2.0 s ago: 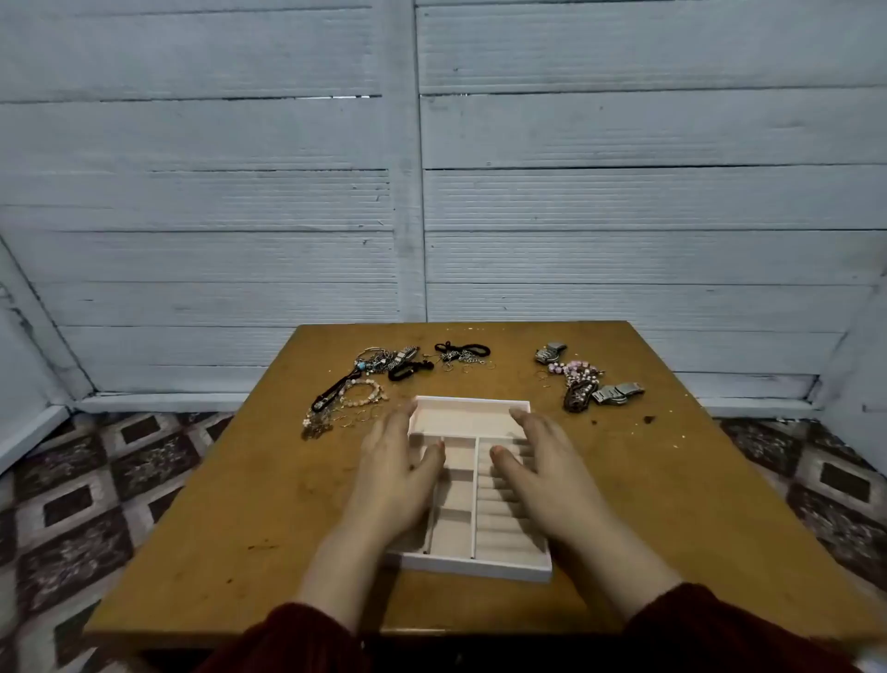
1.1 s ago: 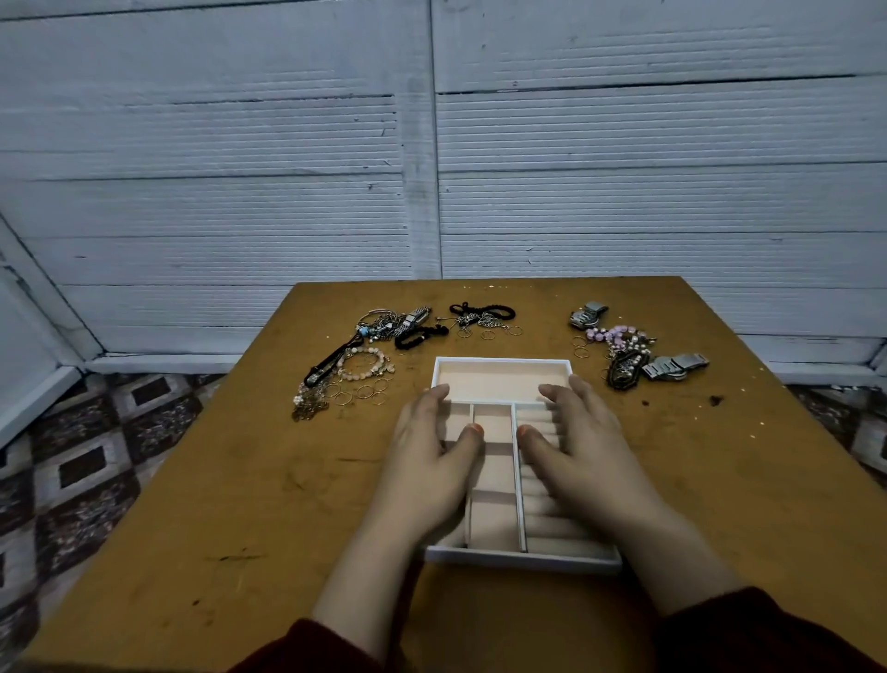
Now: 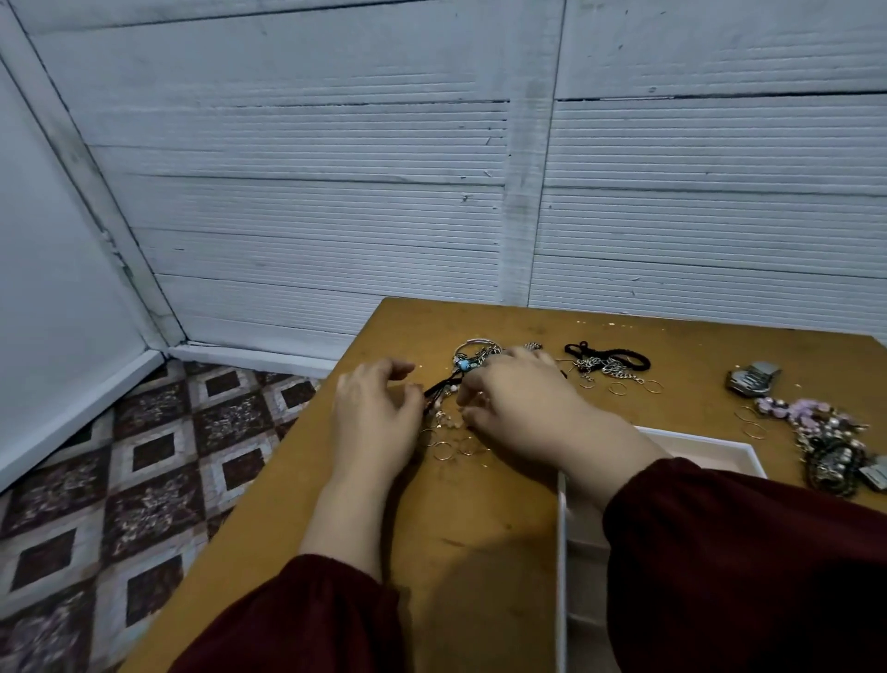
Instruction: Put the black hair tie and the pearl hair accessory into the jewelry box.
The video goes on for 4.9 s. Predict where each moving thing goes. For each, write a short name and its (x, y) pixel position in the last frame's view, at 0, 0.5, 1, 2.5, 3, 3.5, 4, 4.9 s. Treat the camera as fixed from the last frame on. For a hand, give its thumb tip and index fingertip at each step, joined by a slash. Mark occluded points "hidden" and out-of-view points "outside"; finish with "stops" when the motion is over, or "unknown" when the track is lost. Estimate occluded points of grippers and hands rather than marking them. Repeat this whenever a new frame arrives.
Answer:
black cord hair tie: (441, 387) (429, 393) (425, 399) (445, 351) (543, 386) (625, 481) (623, 501) (626, 502)
pearl bead hair accessory: (450, 413) (442, 414) (452, 381) (486, 334) (613, 382) (728, 492) (729, 483) (719, 478)
left hand: (412, 381)/(414, 366) (402, 380)/(405, 367) (404, 383)/(407, 372) (421, 344)/(425, 351) (498, 374)/(503, 380) (574, 459)/(589, 464) (593, 465)/(599, 481) (599, 494)/(643, 415)
right hand: (455, 401)/(452, 392) (437, 409)/(442, 397) (463, 351)/(469, 349) (514, 309)/(510, 307) (651, 349)/(643, 341) (790, 470)/(763, 458) (776, 456)/(759, 456) (761, 455)/(751, 454)

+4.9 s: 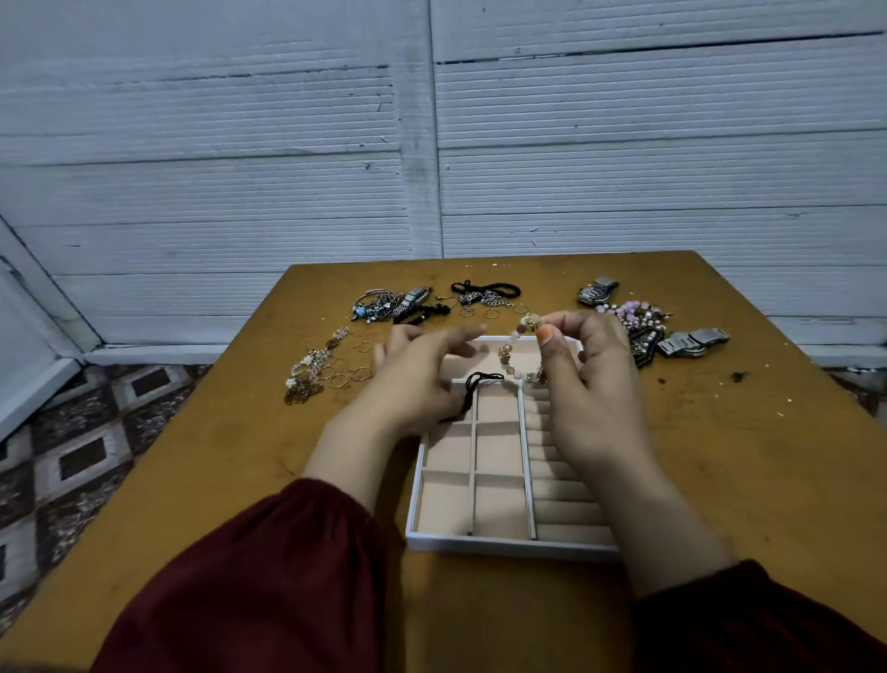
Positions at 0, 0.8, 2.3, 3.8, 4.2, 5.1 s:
black cord hair tie: (474, 387) (457, 404) (448, 410) stops
pearl bead hair accessory: (524, 350) (520, 352) (492, 386) (479, 404) (473, 405) (485, 391)
left hand: (458, 388)/(488, 321) (449, 394)/(469, 392) (392, 345)/(397, 343) (416, 408)/(404, 361) stops
right hand: (544, 325)/(536, 325) (543, 327)/(531, 325) (515, 353)/(515, 360) (453, 410)/(448, 377) (461, 408)/(456, 393) (483, 390)/(493, 397)

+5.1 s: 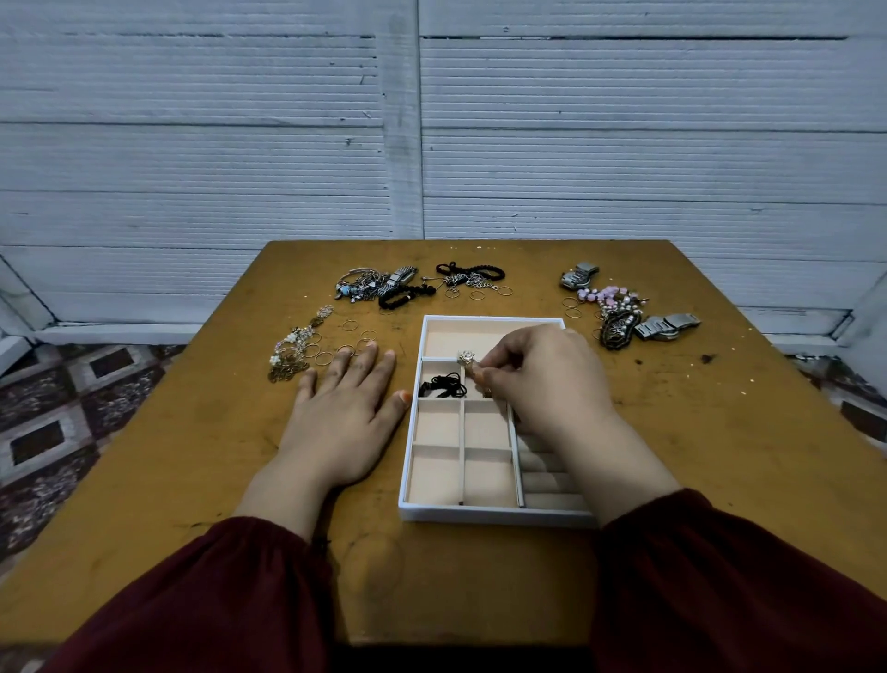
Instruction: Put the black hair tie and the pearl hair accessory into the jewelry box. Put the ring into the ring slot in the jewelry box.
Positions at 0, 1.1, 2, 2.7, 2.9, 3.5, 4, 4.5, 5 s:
left hand: (402, 385)/(392, 340) (402, 385)/(391, 340) (403, 385)/(392, 339) (403, 386)/(392, 340) (399, 378)/(393, 342) (434, 400)/(431, 399) (433, 397)/(431, 396) (423, 377)/(426, 374) (340, 332)/(354, 318)
right hand: (472, 368)/(482, 374) (500, 374)/(479, 376) (501, 372)/(487, 377) (484, 367)/(468, 372) (492, 370)/(487, 372) (500, 393)/(495, 394) (496, 394)/(496, 398) (489, 387)/(495, 391) (393, 329)/(389, 323)

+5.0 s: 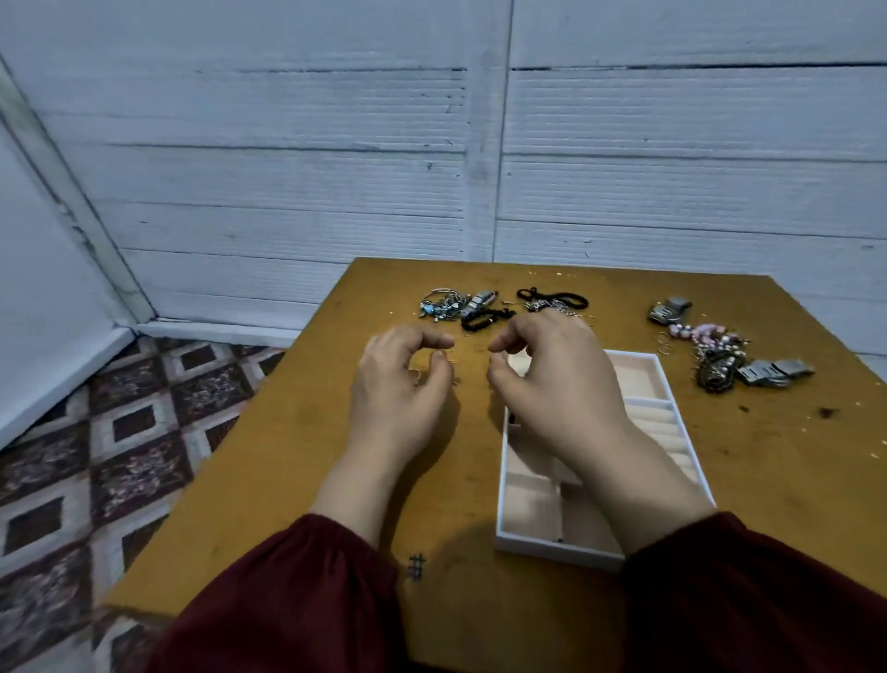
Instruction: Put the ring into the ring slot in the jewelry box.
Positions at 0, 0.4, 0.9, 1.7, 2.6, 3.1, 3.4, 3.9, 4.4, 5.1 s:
thin metal ring: hidden hidden hidden hidden (400, 362) (401, 346) (433, 335) (581, 352) (622, 391) (628, 409)
thin metal ring: hidden hidden hidden (409, 354) (414, 331) (415, 321) (463, 315) (627, 359) (683, 396) (688, 395)
left hand: (440, 354)/(454, 341) (369, 331)/(381, 323) (371, 336)/(377, 332) (370, 331)/(376, 330) (406, 361)/(406, 350) (413, 339)/(413, 324) (431, 332)/(430, 315) (574, 346)/(582, 332) (614, 382)/(628, 366) (619, 396)/(632, 396)
right hand: (492, 354)/(488, 348) (441, 342)/(430, 336) (402, 341)/(406, 341) (406, 348)/(414, 344) (416, 324)/(418, 323) (418, 313)/(419, 312) (464, 309)/(466, 308) (625, 352)/(634, 354) (686, 390)/(691, 386) (694, 389)/(696, 386)

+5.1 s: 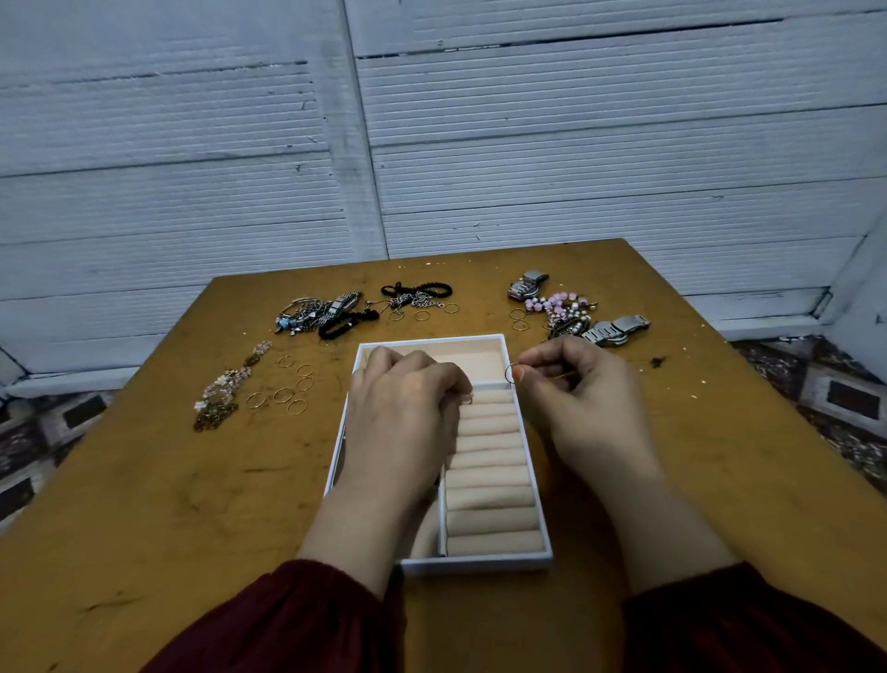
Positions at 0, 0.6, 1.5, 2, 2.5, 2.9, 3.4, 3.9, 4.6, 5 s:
thin metal ring: (513, 373) (512, 377) (483, 391) (481, 398) stops
left hand: (453, 386)/(466, 383) (459, 376)/(463, 352) (314, 448)/(312, 402) (320, 453)/(309, 399) (319, 454)/(309, 400) (319, 454)/(308, 399) (320, 454)/(308, 399) (316, 445)/(304, 404) (217, 381)/(225, 363) (229, 379)/(238, 375)
right hand: (518, 366)/(518, 363) (516, 369)/(517, 364) (490, 383)/(490, 380) (485, 389)/(479, 385) (507, 388)/(488, 386) (509, 387)/(487, 388) (509, 386)/(489, 382) (416, 380)/(402, 376) (274, 364)/(263, 351) (265, 379)/(261, 373)

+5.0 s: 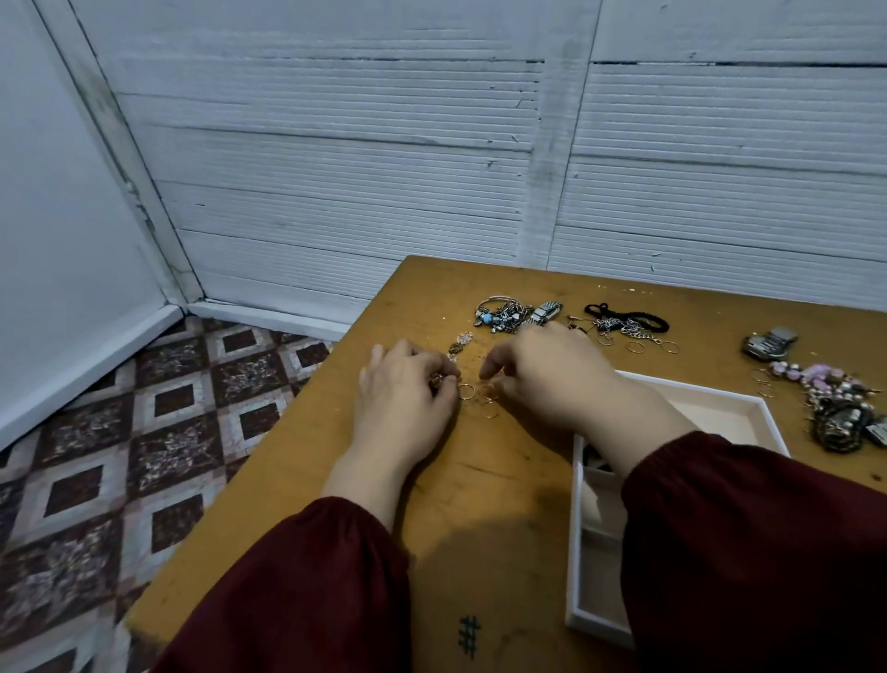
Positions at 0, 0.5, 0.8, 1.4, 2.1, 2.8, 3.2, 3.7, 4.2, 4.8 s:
thin metal ring: (466, 391) (466, 391) (466, 391) (468, 391) (470, 390) (482, 389) (558, 388) (740, 454) (755, 476) (768, 494)
thin dark metal ring: hidden (491, 385) (492, 375) (491, 373) (492, 375) (511, 377) (606, 380) (806, 449) (808, 466) (808, 469)
left hand: (453, 366)/(455, 363) (461, 370)/(462, 367) (465, 373)/(462, 365) (472, 382)/(463, 374) (474, 388)/(457, 381) (480, 373)/(485, 371) (555, 381)/(554, 371) (711, 436)/(727, 434) (734, 462)/(740, 456) (769, 476)/(747, 476)
right hand: (485, 375)/(476, 367) (488, 388)/(493, 379) (494, 368)/(497, 367) (491, 361)/(498, 364) (491, 366)/(495, 365) (510, 368)/(518, 370) (600, 373)/(613, 372) (803, 444)/(818, 440) (813, 459)/(827, 458) (809, 463)/(827, 464)

